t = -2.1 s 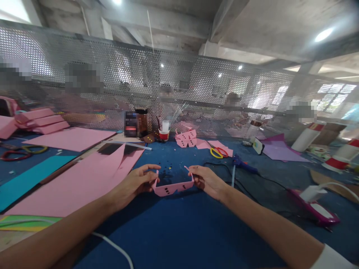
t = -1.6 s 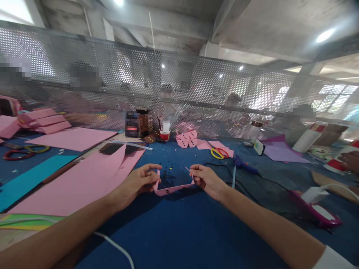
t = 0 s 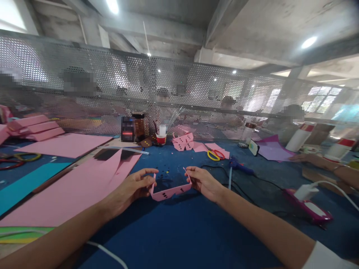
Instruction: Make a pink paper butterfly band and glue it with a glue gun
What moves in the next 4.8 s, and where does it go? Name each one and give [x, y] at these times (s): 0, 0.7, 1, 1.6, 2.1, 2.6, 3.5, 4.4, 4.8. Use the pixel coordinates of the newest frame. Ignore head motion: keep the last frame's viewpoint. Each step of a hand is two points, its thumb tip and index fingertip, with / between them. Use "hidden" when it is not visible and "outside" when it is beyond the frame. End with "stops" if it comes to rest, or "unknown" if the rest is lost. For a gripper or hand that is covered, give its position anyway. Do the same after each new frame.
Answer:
pink paper band with black dots: [172, 192] [170, 192] [169, 191] [176, 172] [181, 128] [180, 131] [179, 127] [183, 125] [183, 128]
left hand: [157, 177]/[158, 172] [155, 176]/[157, 171] [155, 175]/[156, 171] [148, 167]/[154, 167] [150, 165]/[152, 169] [149, 166]/[152, 171] [174, 147]/[171, 138] [169, 145]/[171, 147] [172, 147]/[173, 151]
right hand: [187, 172]/[187, 170] [186, 170]/[188, 173] [187, 172]/[186, 172] [186, 168]/[184, 170] [187, 125]/[187, 126] [186, 126]/[186, 127] [186, 121]/[185, 123] [189, 121]/[188, 123] [189, 124]/[187, 126]

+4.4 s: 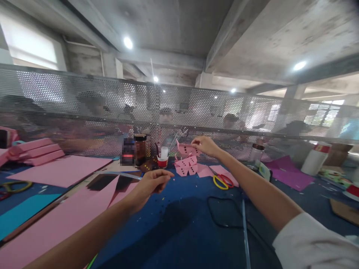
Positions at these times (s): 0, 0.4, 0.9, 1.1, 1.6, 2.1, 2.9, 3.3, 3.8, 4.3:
pink paper band with black dots: [187, 149] [187, 152] [186, 157] stops
left hand: [172, 176]/[173, 178] [175, 178]/[176, 181] [175, 176]/[175, 180] [175, 178]/[175, 182] [176, 180]/[177, 184] [176, 179]/[176, 183] [175, 180]/[175, 184] [174, 177]/[173, 183] [172, 175]/[173, 179] [172, 172]/[172, 176]
right hand: [193, 145]/[192, 146] [193, 147]/[191, 148] [190, 152]/[189, 152] [191, 154]/[189, 154] [196, 155]/[194, 156] [194, 154]/[194, 154] [187, 155]/[187, 157] [175, 171]/[169, 174] [175, 173]/[177, 178] [176, 169]/[178, 174]

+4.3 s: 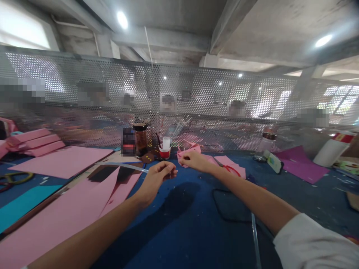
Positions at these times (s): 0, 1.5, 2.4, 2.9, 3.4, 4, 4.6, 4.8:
left hand: [174, 165]/[175, 169] [168, 160]/[171, 163] [169, 161]/[171, 164] [168, 159]/[169, 161] [167, 159]/[169, 159] [177, 172]/[175, 170] [174, 167]/[173, 167] [175, 168]/[175, 162]
right hand: [179, 160]/[181, 165] [190, 157]/[190, 157] [189, 144]/[191, 141] [180, 156]/[176, 155] [172, 167]/[173, 170] [171, 161]/[171, 163] [173, 172]/[168, 165] [175, 169]/[170, 166]

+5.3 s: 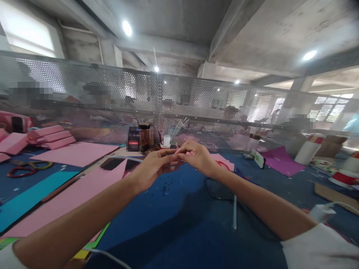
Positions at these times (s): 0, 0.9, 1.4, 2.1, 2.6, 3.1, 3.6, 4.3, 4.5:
triangular pink paper sheet: [103, 185] [103, 185] [103, 185] [103, 185] [103, 185] [103, 185] [103, 185] [94, 184] [91, 183]
left hand: [180, 156]/[181, 151] [179, 174]/[178, 174] [178, 180]/[178, 172] [179, 182]/[181, 187] [172, 178]/[172, 183] unknown
right hand: [179, 154]/[176, 155] [180, 178]/[179, 183] [178, 186]/[173, 182] [180, 182]/[175, 182] [184, 176]/[178, 173] [183, 181]/[177, 183] [183, 184]/[176, 186] stops

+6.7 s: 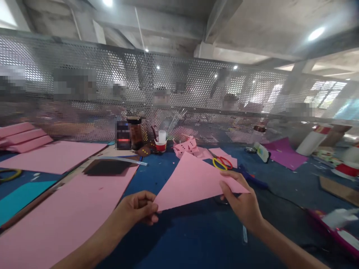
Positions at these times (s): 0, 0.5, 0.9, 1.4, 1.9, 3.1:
triangular pink paper sheet: [194, 182] [193, 178] [194, 177] [199, 176] [195, 208] [191, 214]
left hand: [161, 204]/[157, 205] [161, 204]/[155, 204] [159, 204]/[159, 200] [159, 201]/[155, 202] [136, 251]/[144, 237] [155, 202]/[154, 204]
right hand: [222, 184]/[222, 175] [223, 182]/[222, 174] [223, 181]/[221, 174] [229, 177]/[226, 171] [220, 190]/[217, 192] [216, 194]/[213, 197]

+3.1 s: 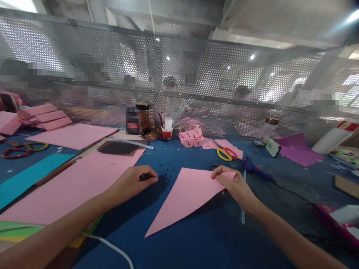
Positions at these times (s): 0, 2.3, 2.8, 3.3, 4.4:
triangular pink paper sheet: [191, 191] [189, 188] [193, 184] [190, 176] [192, 169]
right hand: [217, 177]/[213, 179] [216, 177]/[211, 179] [214, 176]/[209, 178] [210, 175]/[206, 174] [210, 171]/[206, 167]

